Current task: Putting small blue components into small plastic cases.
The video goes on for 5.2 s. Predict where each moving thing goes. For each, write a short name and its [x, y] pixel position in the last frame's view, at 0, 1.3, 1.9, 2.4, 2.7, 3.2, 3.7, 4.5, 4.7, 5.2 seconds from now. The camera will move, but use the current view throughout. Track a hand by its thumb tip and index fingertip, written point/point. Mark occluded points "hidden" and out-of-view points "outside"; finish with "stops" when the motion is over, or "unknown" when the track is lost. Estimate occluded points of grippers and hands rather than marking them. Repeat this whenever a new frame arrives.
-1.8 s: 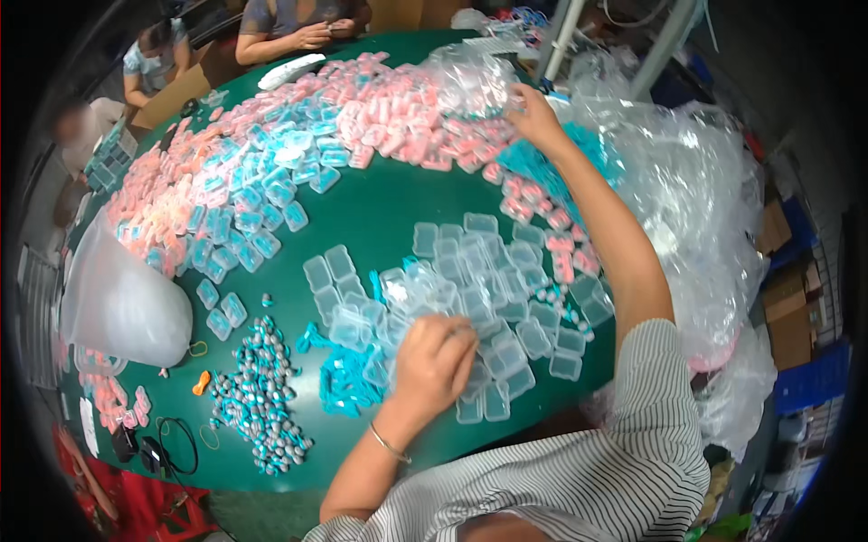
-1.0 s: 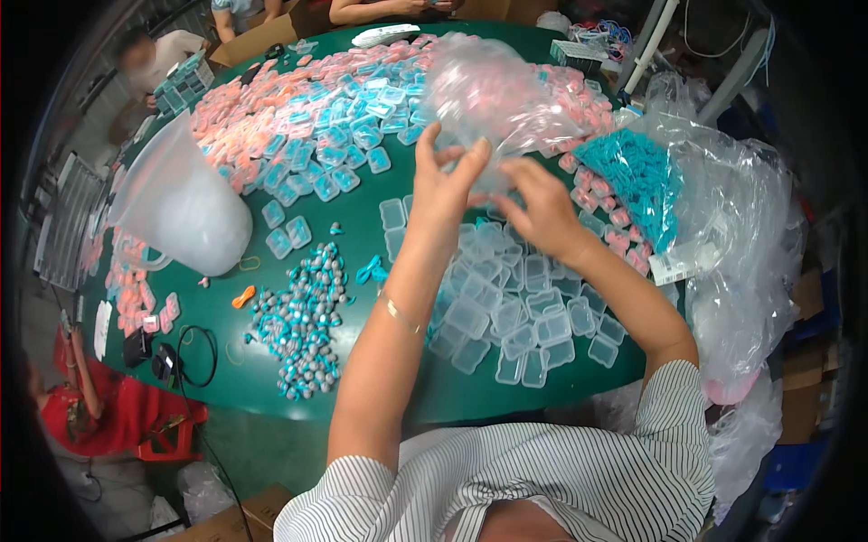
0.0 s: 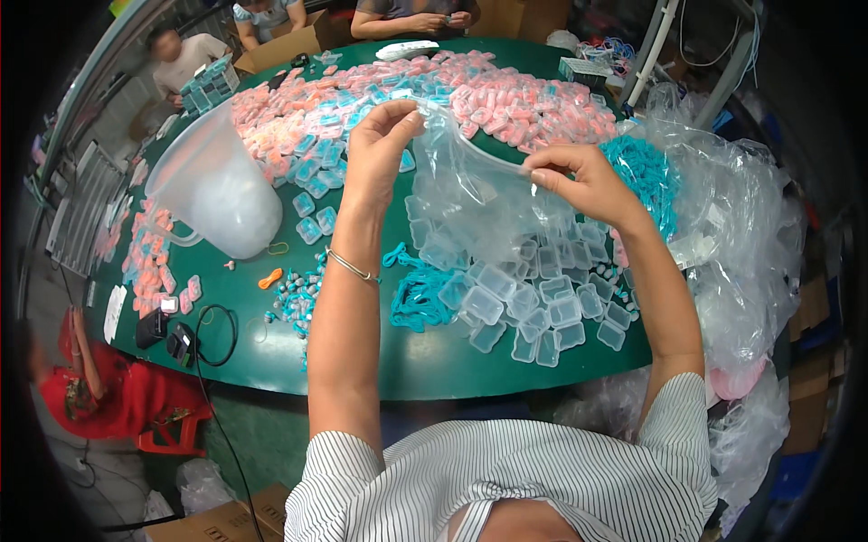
clear plastic zip bag: [477, 190] [456, 192] [478, 192] [494, 198] [470, 192] [482, 196] [489, 189] [482, 187] stops
small blue and grey earplug: hidden hidden hidden hidden hidden hidden hidden [511, 191] [529, 196] [537, 196]
left hand: [415, 113]/[409, 104] [465, 169]/[465, 186] [442, 165]/[450, 170] [471, 208]/[476, 222] [483, 220]/[486, 233] [546, 242]/[541, 244] [534, 242]/[529, 242] [487, 211]/[494, 215] stops
right hand: [532, 171]/[523, 164] [517, 217]/[523, 205] [515, 204]/[520, 204] [563, 185]/[568, 180] [481, 200]/[479, 196] [444, 212]/[450, 211] [464, 210]/[468, 209] [514, 201]/[503, 187] [532, 201]/[521, 187] [540, 199]/[524, 187]

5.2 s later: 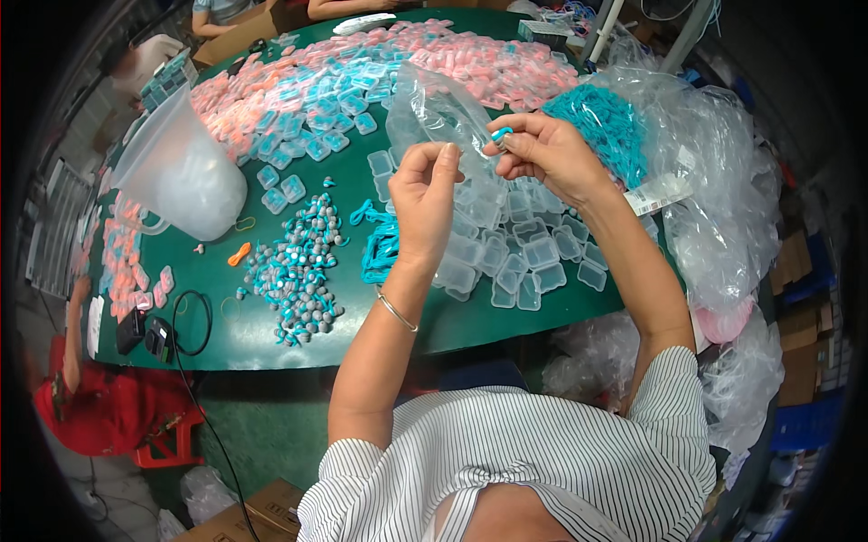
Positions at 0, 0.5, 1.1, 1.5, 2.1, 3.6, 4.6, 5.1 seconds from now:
clear plastic zip bag: [443, 122] [436, 118] [432, 116] [429, 115] [429, 116] [352, 225] [198, 246] [197, 224]
small blue and grey earplug: [500, 134] [459, 113] [455, 120] [454, 123] hidden hidden hidden hidden
left hand: [451, 147]/[459, 152] [451, 148]/[458, 151] [445, 146]/[453, 147] [446, 145]/[454, 146] [421, 107]/[434, 111] [345, 221]/[366, 199] [200, 248]/[193, 230] [200, 248]/[183, 245]
right hand: [504, 135]/[486, 128] [459, 116]/[450, 105] [458, 125]/[452, 119] [462, 117]/[452, 107] [432, 187]/[431, 131] [440, 250]/[431, 247] [455, 328]/[452, 327] [444, 340]/[441, 335]

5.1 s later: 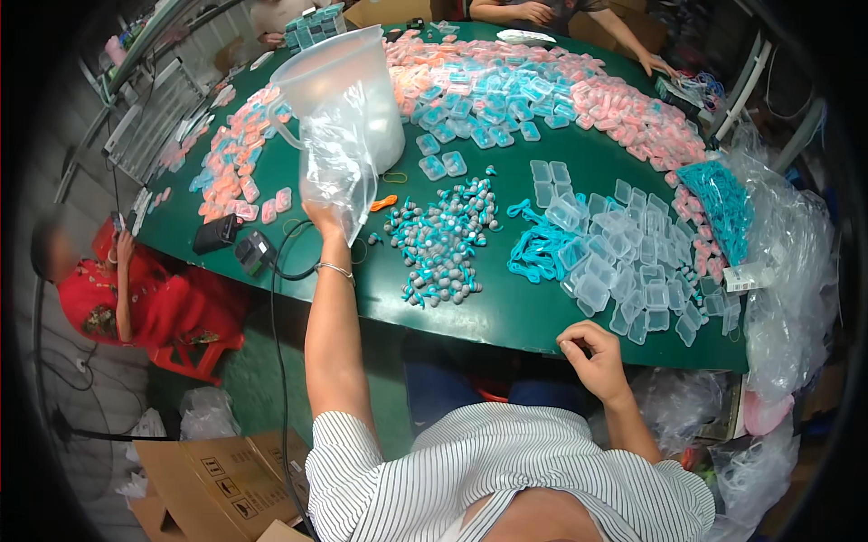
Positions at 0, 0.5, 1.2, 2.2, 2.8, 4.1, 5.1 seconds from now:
clear plastic zip bag: [339, 160] [370, 159] [386, 167] stops
pile of empty clear plastic cases: [624, 251] [624, 251] [624, 251] [624, 251] [624, 251] [639, 266] [635, 257]
left hand: [336, 182]/[318, 172] [347, 205]/[324, 169] [485, 300]/[496, 287] [500, 300]/[504, 291] [491, 299]/[498, 293] [592, 334]/[610, 315] [599, 330]/[611, 309]
right hand: [563, 346]/[562, 340] [585, 341]/[585, 338] [688, 273]/[689, 270] [639, 98]/[646, 92] [699, 278]/[704, 274] [677, 261]/[673, 252] [663, 292]/[663, 286]

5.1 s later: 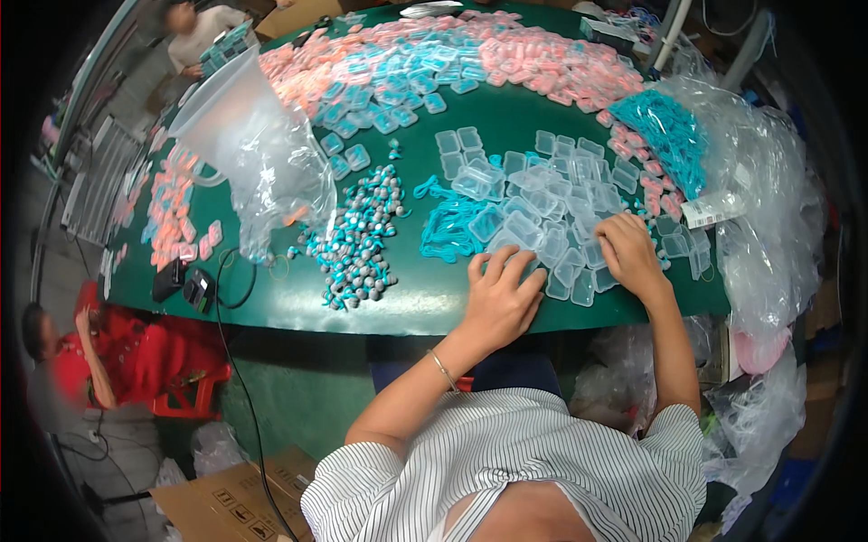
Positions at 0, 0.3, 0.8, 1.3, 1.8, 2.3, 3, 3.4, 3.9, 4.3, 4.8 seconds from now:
small blue and grey earplug: hidden hidden hidden hidden hidden [491, 228] [490, 256] [485, 261] [477, 257] [496, 269] [464, 271]
small clear hinged plastic case: hidden hidden [572, 271] [517, 292] [499, 301] [494, 291] stops
left hand: [536, 296]/[542, 273] [562, 300]/[570, 263] [548, 270]/[557, 243] [408, 151]/[406, 136] [410, 143]/[411, 140] [486, 235]/[478, 212] [484, 260]/[486, 251] [477, 264]/[476, 255] [469, 262]/[467, 250] [489, 274]/[493, 260] [441, 273]/[442, 264]
right hand: [604, 241]/[602, 234] [602, 240]/[597, 231] [589, 248]/[585, 239] [540, 317]/[532, 310] [519, 330]/[510, 324] [505, 259]/[507, 238] [497, 270]/[499, 258] [495, 275]/[502, 265] [564, 252]/[565, 241] [503, 283]/[506, 269] [524, 248]/[531, 235]

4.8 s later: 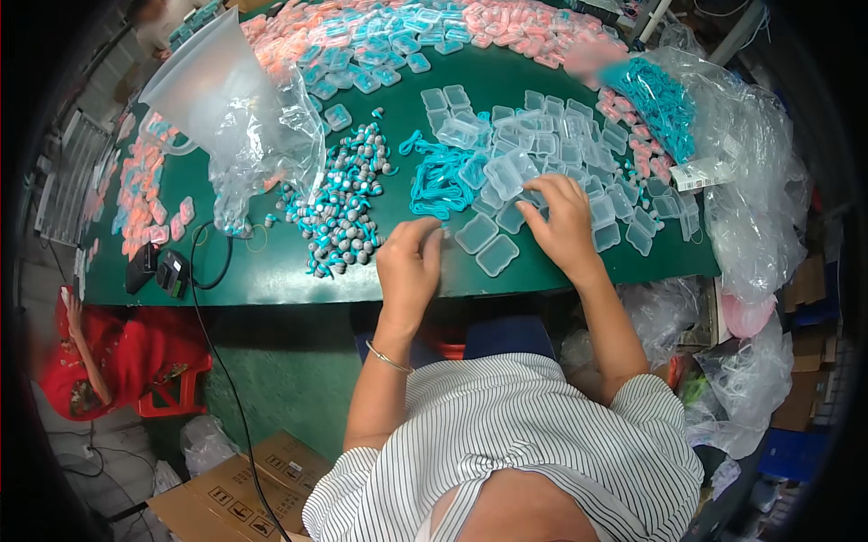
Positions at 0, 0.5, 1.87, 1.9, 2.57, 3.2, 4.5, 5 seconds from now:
small blue and grey earplug: [461, 228] [430, 231] [439, 229] [437, 229] [481, 238] [496, 229] [489, 241] [487, 246]
small clear hinged plastic case: [487, 245] [490, 242] [483, 226] [483, 226] [483, 226] [481, 227] [479, 228] [483, 239]
left hand: [435, 233]/[436, 223] [508, 283]/[495, 260] [431, 238]/[429, 215] [434, 237]/[432, 215] [467, 243]/[472, 228] [378, 240]/[379, 236] [480, 252]/[472, 231] [485, 267]/[472, 233]
right hand: [522, 205]/[529, 191] [529, 198]/[528, 188] [654, 205]/[655, 197] [654, 206]/[656, 200] [542, 235]/[538, 219] [501, 235]/[499, 222] [497, 240]/[497, 233] [466, 193]/[468, 185]

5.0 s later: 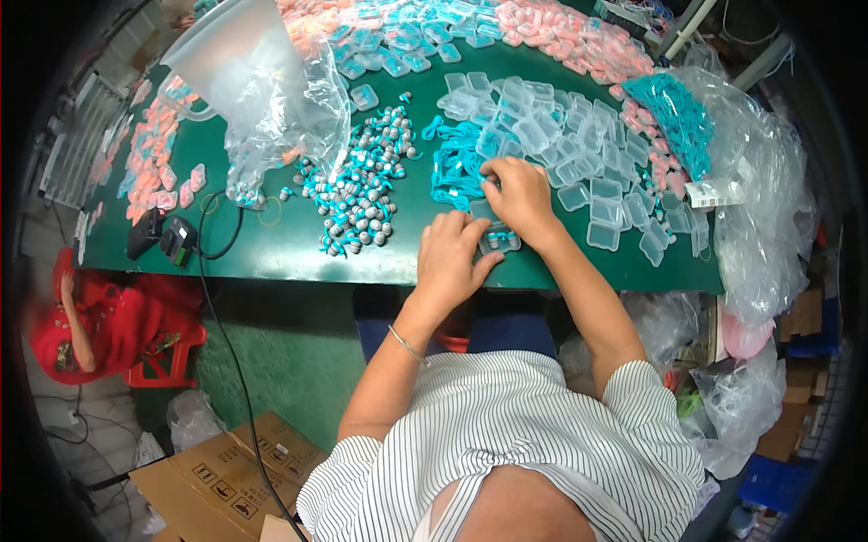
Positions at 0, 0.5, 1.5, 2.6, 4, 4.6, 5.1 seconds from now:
coiled blue cord: [481, 180] [495, 220] [494, 230] hidden hidden hidden hidden
small clear hinged plastic case: [495, 232] [494, 226] [494, 225] [498, 79] [493, 57] stops
small clear hinged plastic case: hidden hidden hidden hidden [511, 129] [516, 128] [534, 221]
left hand: [496, 259]/[487, 224] [493, 255]/[483, 221] [493, 256]/[482, 220] [474, 224]/[464, 198] [444, 168]/[439, 162] [466, 228]/[469, 214] [469, 231]/[468, 219]
right hand: [482, 184]/[485, 176] [521, 219]/[507, 209] [506, 213]/[497, 194] [503, 83]/[501, 69] [523, 148]/[514, 128] [528, 142]/[513, 115] [554, 217]/[552, 190]

